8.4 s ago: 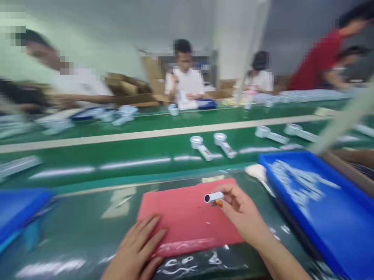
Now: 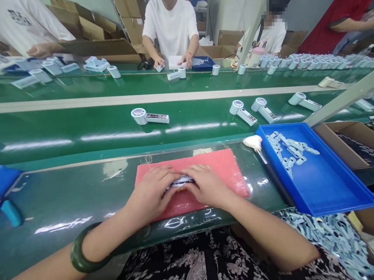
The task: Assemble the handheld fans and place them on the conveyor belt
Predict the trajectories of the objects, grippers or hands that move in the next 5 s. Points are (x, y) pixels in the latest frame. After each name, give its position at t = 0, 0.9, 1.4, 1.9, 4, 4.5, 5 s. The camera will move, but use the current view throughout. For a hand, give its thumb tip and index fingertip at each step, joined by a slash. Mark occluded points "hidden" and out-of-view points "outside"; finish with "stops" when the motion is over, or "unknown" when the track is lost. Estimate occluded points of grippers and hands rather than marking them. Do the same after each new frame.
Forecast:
light blue handheld fan body: (178, 182) (200, 134) (222, 108) stops
light blue handheld fan body: (149, 117) (149, 117) hidden hidden (165, 135) (169, 111) (169, 111)
left hand: (178, 184)/(181, 178) (184, 132)/(192, 135) unknown
right hand: (183, 184)/(179, 173) (244, 160)/(241, 151) (273, 145)/(271, 143) (260, 145)/(261, 139) (197, 197)/(193, 183) (231, 176)/(225, 173) (289, 172)/(287, 172)

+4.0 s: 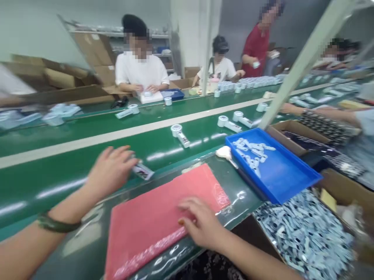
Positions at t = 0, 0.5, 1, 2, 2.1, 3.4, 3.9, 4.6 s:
light blue handheld fan body: (138, 168) (138, 145) stops
light blue handheld fan body: hidden hidden hidden outside outside hidden (123, 222) (144, 223)
small light blue cover with black dot: hidden hidden (256, 165) (159, 187) (159, 185) (157, 184) (145, 209) (155, 217)
right hand: (179, 221)/(173, 207) (207, 189)/(202, 188) (256, 170)/(256, 170) (161, 182)/(161, 188) (162, 185)/(162, 182) (162, 187)/(160, 185) (150, 210)/(151, 207) (154, 221)/(150, 212)

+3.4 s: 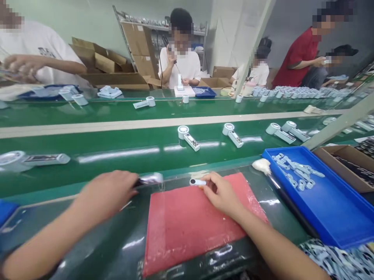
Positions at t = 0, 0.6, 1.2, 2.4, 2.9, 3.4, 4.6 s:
light blue handheld fan body: hidden (187, 220) (197, 225) hidden (181, 141) stops
light blue handheld fan body: (32, 161) (32, 161) (32, 161) hidden hidden hidden (193, 213)
small light blue cover with black dot: (198, 183) (187, 206) (195, 217) hidden hidden hidden hidden
small light blue cover with black dot: hidden hidden hidden hidden (294, 176) (250, 179) (197, 225)
right hand: (203, 188)/(200, 185) (192, 209)/(191, 206) (193, 222)/(187, 210) (287, 173)/(291, 174) (293, 179)/(293, 176) (257, 181)/(250, 176) (201, 223)/(197, 208)

